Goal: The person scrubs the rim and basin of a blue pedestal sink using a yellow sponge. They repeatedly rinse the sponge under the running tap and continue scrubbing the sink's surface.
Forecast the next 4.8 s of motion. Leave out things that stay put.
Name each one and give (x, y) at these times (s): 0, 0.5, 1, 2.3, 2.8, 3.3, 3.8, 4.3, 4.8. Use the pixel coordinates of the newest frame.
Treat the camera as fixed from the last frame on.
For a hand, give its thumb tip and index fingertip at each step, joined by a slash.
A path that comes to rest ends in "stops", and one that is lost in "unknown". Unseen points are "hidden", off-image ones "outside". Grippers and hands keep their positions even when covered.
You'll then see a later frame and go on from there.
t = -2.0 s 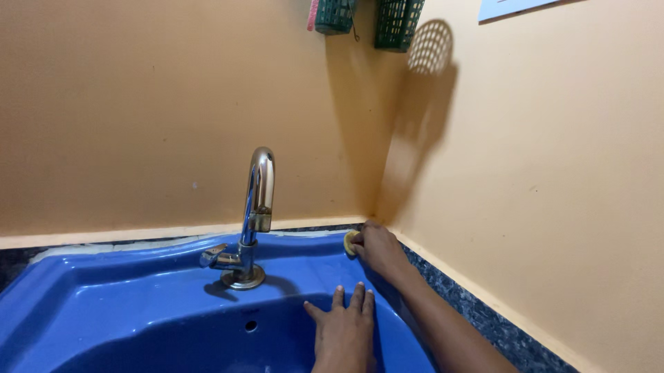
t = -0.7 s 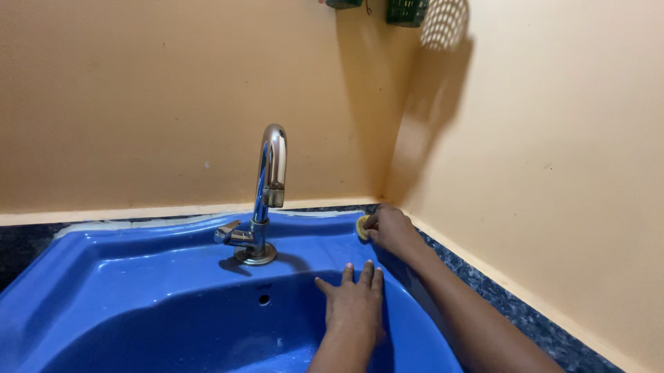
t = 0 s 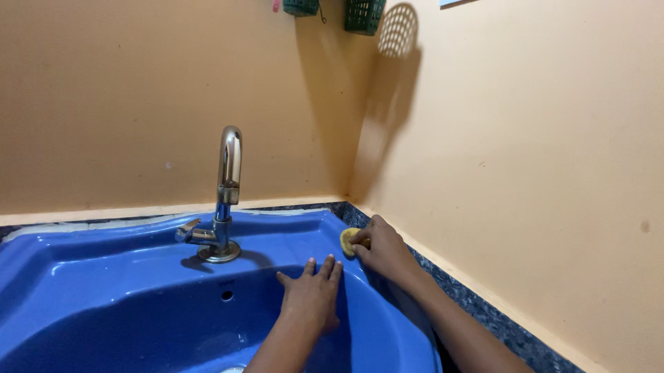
yellow sponge: (350, 240) (362, 269) (363, 273) (349, 276) (370, 266) (398, 328) (383, 285) (387, 291) (397, 312)
left hand: (330, 324)/(338, 262) (330, 323)/(339, 263) (327, 319)/(338, 264) (264, 307)/(281, 264) (278, 310)/(299, 269) (304, 317)/(326, 277) (305, 325)/(329, 284) (302, 325)/(327, 284) (300, 329)/(327, 286)
right hand: (356, 247)/(356, 240) (370, 279)/(367, 271) (366, 283)/(367, 270) (360, 288)/(355, 276) (374, 275)/(373, 268) (413, 338)/(405, 326) (399, 294)/(388, 285) (398, 302)/(391, 290) (405, 327)/(401, 310)

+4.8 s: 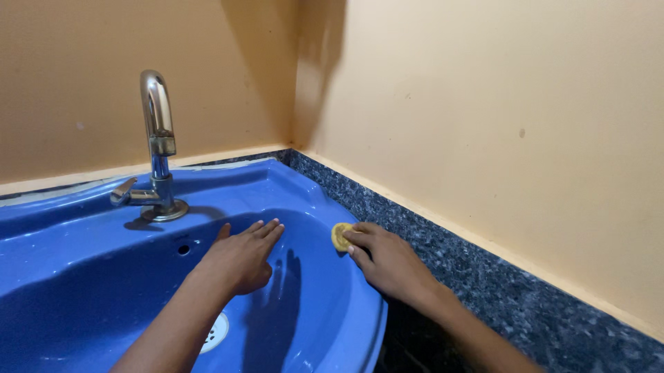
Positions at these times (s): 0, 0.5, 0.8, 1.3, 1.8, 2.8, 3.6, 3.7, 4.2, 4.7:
yellow sponge: (342, 236) (334, 213) (340, 227) (350, 250) (338, 230) (347, 276) (345, 254) (348, 265) (344, 255) (325, 214)
right hand: (350, 247)/(347, 234) (344, 223)/(336, 211) (354, 233)/(343, 223) (366, 254)/(352, 245) (348, 230)/(346, 220) (363, 282)/(349, 273) (355, 258)/(345, 254) (361, 271)/(350, 264) (356, 257)/(344, 249) (333, 215)/(329, 209)

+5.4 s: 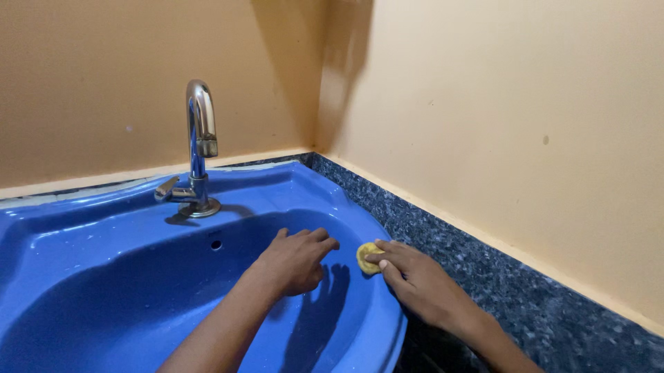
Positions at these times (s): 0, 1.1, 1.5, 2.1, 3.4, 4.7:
yellow sponge: (368, 257) (347, 229) (352, 233) (336, 209) (308, 177) (352, 215)
left hand: (315, 272)/(335, 250) (313, 275)/(332, 251) (311, 274)/(331, 252) (313, 274)/(331, 249) (294, 266)/(312, 244) (291, 266)/(309, 246)
right hand: (383, 264)/(370, 257) (357, 238)/(345, 225) (362, 240)/(349, 229) (345, 217)/(335, 204) (317, 181)/(308, 175) (364, 222)/(352, 213)

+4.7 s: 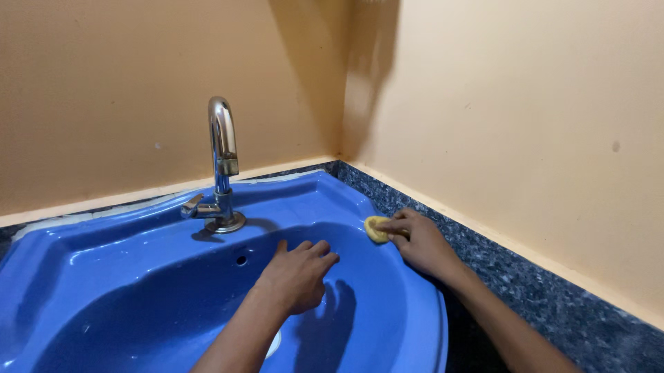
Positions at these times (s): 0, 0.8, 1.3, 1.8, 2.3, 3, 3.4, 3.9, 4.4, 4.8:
yellow sponge: (377, 229) (407, 271) (397, 266) (399, 284) (390, 314) (381, 326) (351, 368) outside outside outside
left hand: (314, 284)/(333, 262) (302, 286)/(320, 261) (336, 341)/(344, 295) outside/(302, 343) outside/(302, 355) outside/(300, 364) outside outside outside outside
right hand: (390, 236)/(376, 227) (425, 281)/(405, 270) (414, 274)/(396, 262) (412, 292)/(397, 280) (402, 311)/(390, 305) (397, 324)/(379, 311) outside outside outside/(362, 354) outside

